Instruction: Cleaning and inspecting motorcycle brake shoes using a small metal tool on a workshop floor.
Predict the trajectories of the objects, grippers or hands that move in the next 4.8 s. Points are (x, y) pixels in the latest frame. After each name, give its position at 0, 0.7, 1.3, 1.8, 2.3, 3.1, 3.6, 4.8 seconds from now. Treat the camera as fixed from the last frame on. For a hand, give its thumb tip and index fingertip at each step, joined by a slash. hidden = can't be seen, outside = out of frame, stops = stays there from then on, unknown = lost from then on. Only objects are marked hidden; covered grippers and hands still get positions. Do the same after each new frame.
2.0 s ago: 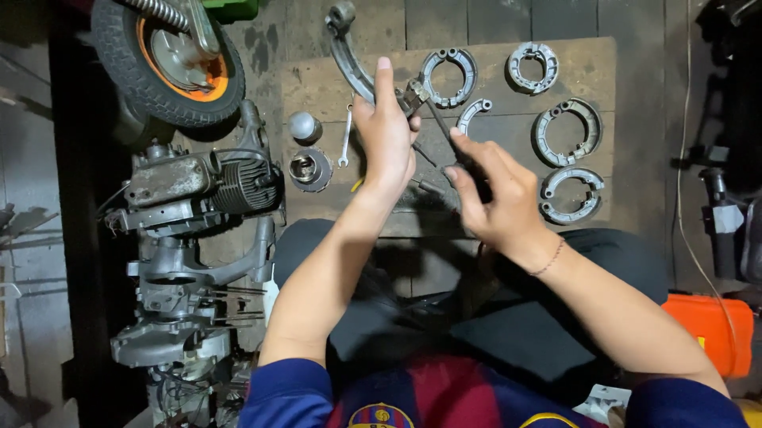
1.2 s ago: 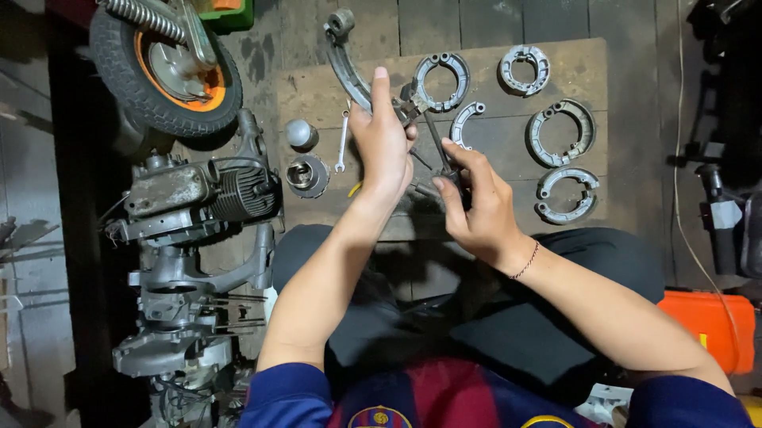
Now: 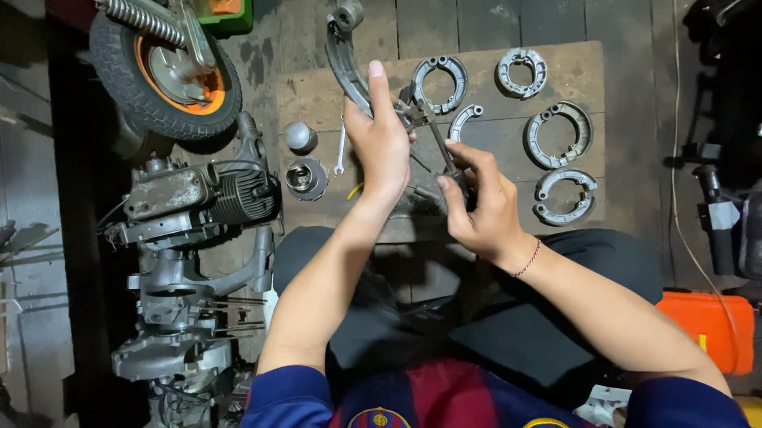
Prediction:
curved grey brake shoe: (352, 83) (369, 88) (391, 85) (411, 83) (414, 84) (422, 89) (428, 91) (448, 93)
black-handled screwdriver: (450, 163) (460, 168) (497, 161) (498, 162) (492, 167) (491, 169) (495, 164) (489, 153)
small metal clip: (425, 111) (437, 126) (459, 139) (461, 150) (461, 152) (462, 158) (466, 157) hidden
left hand: (372, 74)/(386, 88) (397, 82)/(405, 87) (421, 87)/(425, 86) (435, 93)/(436, 86) (436, 94)/(434, 88) (445, 93)/(440, 108) (462, 93)/(433, 91) (464, 108)/(455, 118)
right hand: (445, 179)/(453, 147) (457, 174)/(469, 128) (456, 171)/(474, 106) (461, 166)/(467, 132) (465, 164)/(468, 133) (465, 158)/(471, 147) (467, 162)/(474, 149) (472, 170)/(478, 162)

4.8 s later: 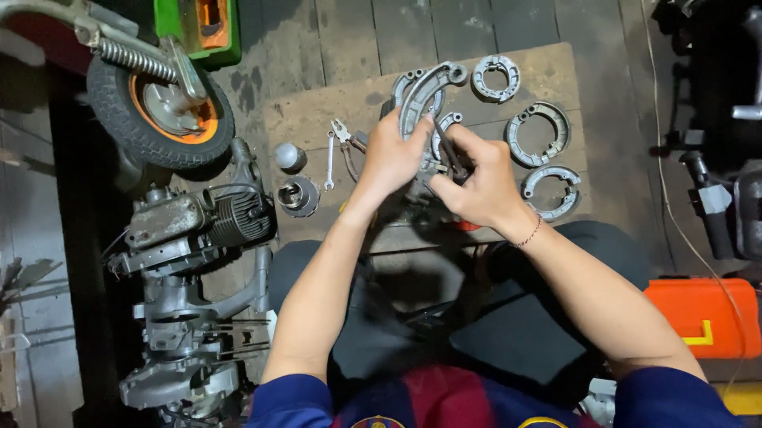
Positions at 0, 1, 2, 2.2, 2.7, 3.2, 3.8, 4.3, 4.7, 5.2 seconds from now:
curved grey brake shoe: (413, 107) (393, 102) (390, 96) (397, 105) (318, 86) (345, 88) (347, 83) (389, 95) (406, 100) (412, 105)
black-handled screwdriver: (454, 159) (454, 155) (459, 150) (456, 158) (508, 148) (470, 169) (473, 137) (484, 134) (484, 126) (505, 137)
small metal clip: hidden (431, 163) (433, 160) (432, 169) (482, 145) hidden hidden (467, 181) stops
left hand: (430, 120)/(424, 130) (414, 103)/(408, 104) (411, 101)/(405, 105) (419, 106)/(395, 100) (339, 87)/(333, 102) (363, 91)/(347, 96) (365, 88)/(364, 95) (403, 97)/(388, 115) (416, 103)/(400, 118) (422, 111)/(400, 117)
right hand: (440, 176)/(443, 168) (442, 170)/(437, 157) (441, 169)/(440, 154) (442, 175)/(441, 162) (482, 157)/(483, 143) (468, 183)/(470, 168) (466, 138)/(473, 110) (473, 146)/(469, 117) (482, 140)/(473, 118) (502, 149)/(494, 127)

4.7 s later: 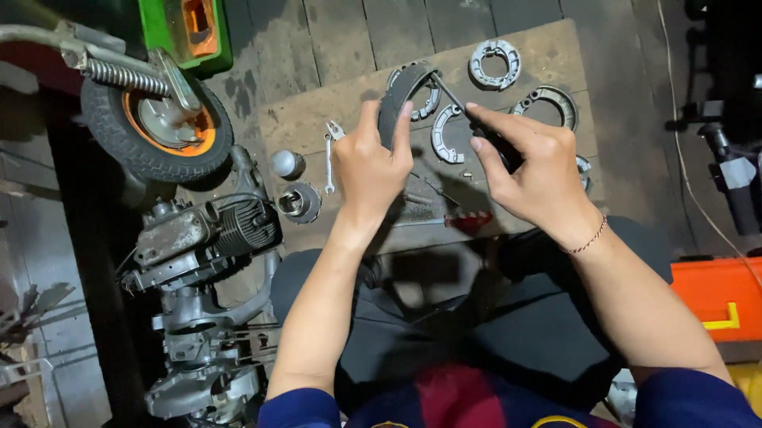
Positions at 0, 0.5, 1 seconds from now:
black-handled screwdriver: (479, 122) (503, 131) (490, 127)
left hand: (403, 104)/(389, 120) (411, 110)/(390, 118) (416, 113)/(392, 117)
right hand: (477, 138)/(466, 115) (501, 145)/(491, 122) (489, 138)/(480, 117)

